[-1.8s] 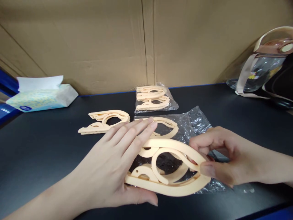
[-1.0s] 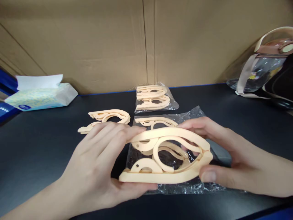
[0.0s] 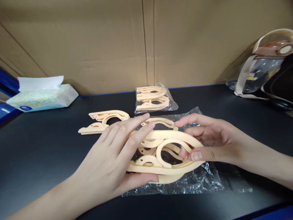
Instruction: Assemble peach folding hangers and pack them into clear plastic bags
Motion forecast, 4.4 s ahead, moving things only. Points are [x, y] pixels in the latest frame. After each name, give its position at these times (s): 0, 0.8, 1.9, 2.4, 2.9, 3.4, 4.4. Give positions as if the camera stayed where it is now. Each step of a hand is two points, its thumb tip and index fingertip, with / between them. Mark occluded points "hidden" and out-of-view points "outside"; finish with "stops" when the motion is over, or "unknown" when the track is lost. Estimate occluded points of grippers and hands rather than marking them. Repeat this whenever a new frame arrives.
peach folding hanger: [165, 153] [163, 155] [169, 163] [168, 161] [168, 163] [167, 161] [168, 150]
left hand: [158, 175]/[154, 124] [152, 171]/[150, 129] [162, 188]/[155, 132] [161, 185]/[154, 133] [162, 194]/[155, 130] [159, 183]/[154, 134] [153, 177]/[152, 157]
right hand: [186, 158]/[172, 128] [184, 168]/[169, 133] [180, 163]/[193, 167] [182, 162]/[189, 164] [179, 158]/[189, 166] [181, 161]/[187, 165] [181, 147]/[177, 149]

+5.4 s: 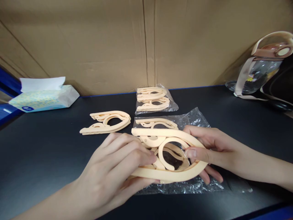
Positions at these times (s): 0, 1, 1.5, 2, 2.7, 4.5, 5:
peach folding hanger: [168, 155] [166, 157] [167, 161] [166, 162] [218, 110] [213, 135] [210, 133]
left hand: [153, 172]/[153, 163] [155, 176]/[153, 135] [156, 180]/[151, 135] [162, 181]/[154, 140] [153, 163]/[152, 125] [151, 161]/[157, 137] [152, 161]/[157, 137]
right hand: [180, 152]/[186, 158] [179, 158]/[182, 161] [178, 164]/[181, 164] [177, 185]/[167, 142] [222, 115]/[206, 87] [209, 145]/[199, 126] [211, 142]/[201, 129]

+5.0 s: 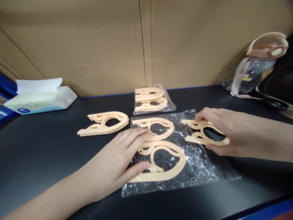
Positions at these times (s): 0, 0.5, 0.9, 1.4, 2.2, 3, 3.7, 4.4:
peach folding hanger: [206, 133] [204, 140] [181, 133] [167, 131] [158, 131] stops
left hand: [149, 161]/[154, 137] [150, 162]/[155, 137] [149, 161]/[154, 136] [149, 160]/[153, 134] [132, 141]/[137, 139] [132, 137]/[136, 131] [132, 133]/[138, 126] [124, 127]/[126, 118]
right hand: [207, 141]/[197, 128] [204, 149]/[199, 133] [181, 146]/[174, 126] [181, 139]/[172, 107] [176, 135]/[167, 118] [173, 134]/[168, 118] [176, 130]/[167, 115] [176, 134]/[168, 118]

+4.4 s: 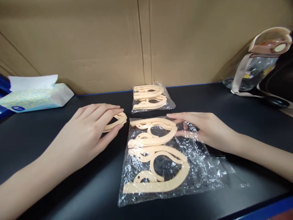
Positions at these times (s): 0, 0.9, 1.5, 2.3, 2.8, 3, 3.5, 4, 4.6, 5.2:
peach folding hanger: [105, 121] [105, 121] [123, 135] [151, 150] [155, 144] [154, 143] [159, 151] [167, 142] [153, 157] [156, 151]
left hand: [120, 126]/[123, 117] [120, 126]/[116, 111] [141, 148]/[135, 116] [146, 169]/[152, 124] [141, 162]/[146, 122] [139, 156]/[145, 121] [148, 168]/[152, 132] [137, 140]/[137, 118] [161, 166]/[168, 155] [159, 159]/[160, 167]
right hand: [174, 133]/[166, 116] [184, 125]/[170, 118] [188, 145]/[169, 134] [186, 156]/[168, 152] [186, 136]/[177, 143] [180, 154]/[170, 139] [176, 155]/[161, 135] [177, 153]/[170, 128] [174, 168]/[161, 140] [171, 161]/[164, 132]

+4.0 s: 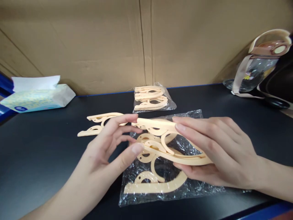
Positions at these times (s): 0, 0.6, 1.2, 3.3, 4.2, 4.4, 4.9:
peach folding hanger: [171, 142] [159, 155] [160, 151] [225, 153] [177, 162] [177, 163] [166, 167]
left hand: [140, 140]/[141, 118] [165, 166]/[171, 155] [162, 159]/[163, 166] [131, 208]/[151, 135] [131, 204]/[151, 135] [128, 207]/[150, 134] [126, 204]/[148, 136]
right hand: [180, 153]/[173, 128] [177, 168]/[165, 140] [174, 160]/[167, 133] [246, 168]/[207, 136] [198, 174]/[181, 151] [205, 175]/[179, 147] [194, 181]/[166, 150]

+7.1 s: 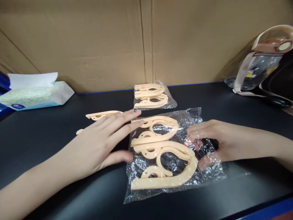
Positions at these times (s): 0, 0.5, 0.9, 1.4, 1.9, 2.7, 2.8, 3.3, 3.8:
peach folding hanger: [102, 117] [103, 122] [103, 123] [101, 124] [101, 125] [100, 126] [101, 126] [107, 119] [154, 153]
left hand: [133, 160]/[143, 122] [126, 128]/[125, 116] [124, 127]/[119, 113] [119, 126]/[113, 113] unknown

